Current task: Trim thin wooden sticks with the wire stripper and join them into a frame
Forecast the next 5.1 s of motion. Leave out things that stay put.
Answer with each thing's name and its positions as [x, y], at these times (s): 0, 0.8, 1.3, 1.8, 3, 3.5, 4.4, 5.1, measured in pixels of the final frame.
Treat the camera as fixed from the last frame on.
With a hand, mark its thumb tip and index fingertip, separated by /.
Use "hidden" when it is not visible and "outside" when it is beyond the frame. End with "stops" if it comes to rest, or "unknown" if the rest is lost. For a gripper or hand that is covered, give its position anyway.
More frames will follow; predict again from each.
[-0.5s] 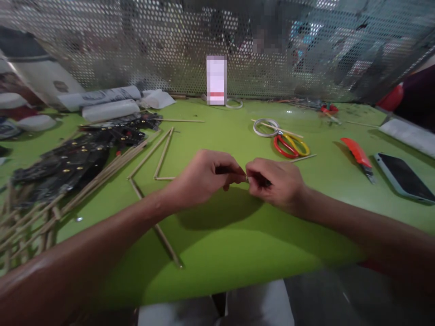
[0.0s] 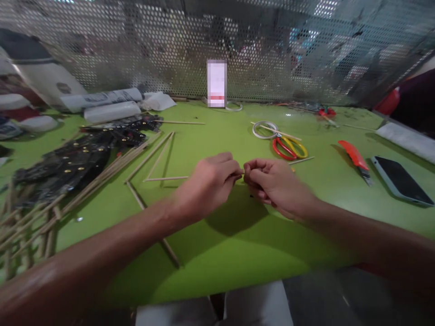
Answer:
zigzag frame of linked wooden sticks: [160, 179] [159, 174] [158, 179] [159, 175] [161, 173] [160, 166] [161, 162] [163, 168]
left hand: [237, 172]/[240, 179] [235, 174]/[239, 182] [236, 179]/[237, 180] [236, 176]/[238, 179] [238, 172]/[241, 178] [240, 183]/[230, 193] [239, 181]/[236, 186] [240, 171]/[242, 173]
right hand: [244, 176]/[247, 178] [243, 178]/[245, 179] [243, 179]/[245, 180] [247, 181]/[246, 180] [245, 175]/[246, 176] [241, 174]/[258, 179] [244, 173]/[250, 176] [279, 210]/[275, 176]

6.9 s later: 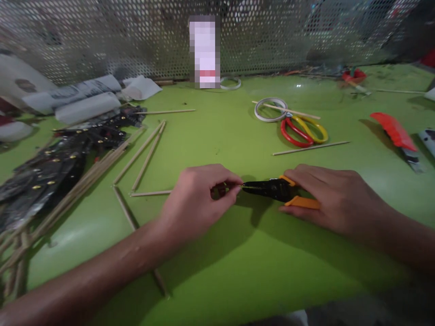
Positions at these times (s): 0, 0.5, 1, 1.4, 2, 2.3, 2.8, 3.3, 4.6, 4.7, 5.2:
zigzag frame of linked wooden sticks: [146, 194] [146, 193] [146, 195] [145, 194] [146, 194] [146, 194] [145, 196] [144, 199] [142, 193] [137, 188] [133, 192]
black wire stripper with orange handles: [282, 190] [285, 189] [284, 190] [285, 189] [285, 190] [284, 189] [283, 189] [284, 191] [289, 195] [290, 195] [275, 193]
left hand: [236, 189]/[245, 186] [237, 190]/[244, 186] [238, 190]/[245, 187] [236, 189]/[245, 185] [236, 189]/[245, 185] [237, 189]/[245, 185] [236, 189]/[244, 186] [237, 190]/[239, 198] [244, 185]/[251, 190] [244, 185]/[248, 190] [239, 176]/[246, 180]

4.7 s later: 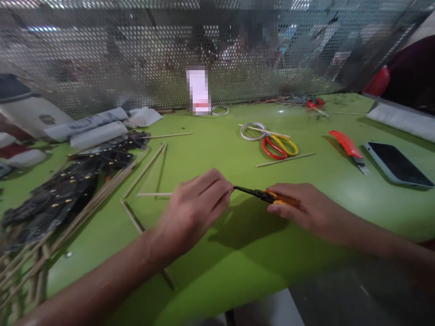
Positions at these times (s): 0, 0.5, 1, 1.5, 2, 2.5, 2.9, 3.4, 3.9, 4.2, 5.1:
zigzag frame of linked wooden sticks: [152, 195] [148, 199] [143, 197] [152, 197] [166, 172] [167, 178] [156, 201] [156, 200] [140, 200] [147, 201] [147, 207]
black wire stripper with orange handles: [268, 197] [256, 195] [246, 202] stops
left hand: [230, 189]/[234, 193] [226, 183]/[231, 186] [221, 182]/[225, 188] [225, 191]/[232, 192] [235, 201]/[235, 203] [234, 201]/[235, 203] [226, 196]/[233, 202] [226, 191]/[228, 198] [226, 190]/[228, 196] [227, 188]/[227, 198] [224, 191]/[228, 200]
right hand: [267, 207]/[269, 206] [255, 205]/[252, 182] [234, 184]/[230, 185] [239, 189]/[239, 191] [246, 199]/[245, 200] [246, 197]/[243, 203] [245, 192]/[242, 198] [242, 190]/[240, 190] [238, 187]/[237, 190] [238, 191]/[235, 193] [237, 193]/[235, 194]

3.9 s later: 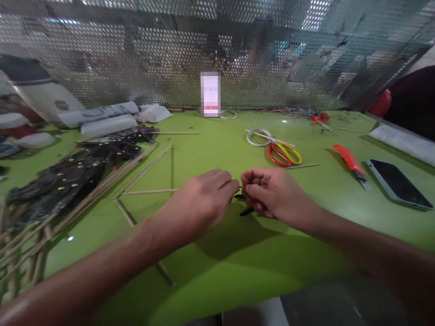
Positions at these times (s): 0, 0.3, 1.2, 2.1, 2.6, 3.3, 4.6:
zigzag frame of linked wooden sticks: [150, 191] [155, 193] [153, 200] [155, 196] [151, 193] [152, 191] [155, 191]
left hand: [232, 190]/[233, 197] [233, 189]/[231, 199] [229, 192]/[233, 201] [229, 191]/[228, 201] [231, 188]/[226, 198] [233, 196]/[228, 204] [229, 186]/[234, 188]
right hand: [244, 189]/[243, 191] [244, 192]/[240, 194] [242, 195]/[239, 196] [239, 196]/[238, 195] [228, 189]/[246, 196] [235, 196]/[250, 197] [246, 189]/[244, 187]

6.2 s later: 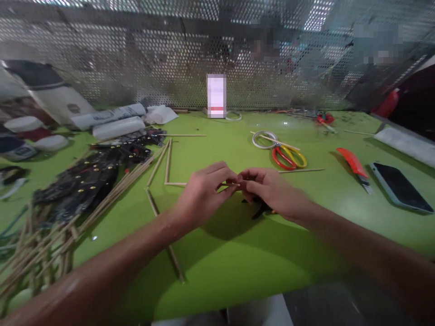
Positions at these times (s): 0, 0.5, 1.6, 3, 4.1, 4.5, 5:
zigzag frame of linked wooden sticks: [173, 184] [177, 185] [180, 186] [190, 189] [176, 192] [173, 196] [170, 192]
left hand: [238, 184]/[238, 186] [239, 188]/[238, 191] [235, 194]/[243, 194] [244, 197]/[249, 203] [242, 191]/[248, 198] [241, 190]/[244, 200] [235, 189]/[242, 197]
right hand: [239, 186]/[237, 189] [243, 192]/[241, 192] [245, 196]/[246, 194] [258, 197]/[259, 201] [253, 195]/[253, 197] [252, 193]/[252, 194] [250, 193]/[252, 194]

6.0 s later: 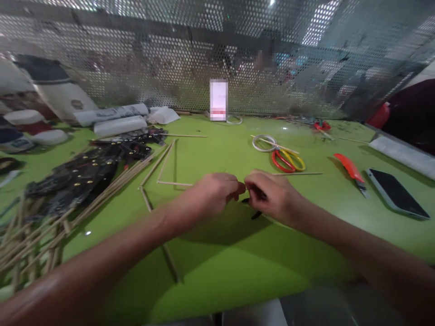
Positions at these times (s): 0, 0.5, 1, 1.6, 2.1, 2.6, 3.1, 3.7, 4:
zigzag frame of linked wooden sticks: [169, 183] [168, 194] [169, 191] [171, 189] [176, 190] [176, 191] [176, 190] [175, 190] [172, 189]
left hand: [232, 189]/[239, 198] [235, 188]/[241, 199] [243, 190]/[244, 195] [244, 190]/[248, 193] [248, 190]/[250, 194] [249, 192]/[247, 196] [247, 193]/[249, 194] [242, 188]/[248, 192] [242, 186]/[248, 188]
right hand: [249, 194]/[246, 195] [249, 192]/[250, 191] [249, 192]/[247, 190] [247, 191]/[249, 189] [255, 187]/[254, 189] [256, 190]/[255, 191] [255, 190]/[254, 190] [255, 189]/[254, 189] [251, 188]/[252, 190]

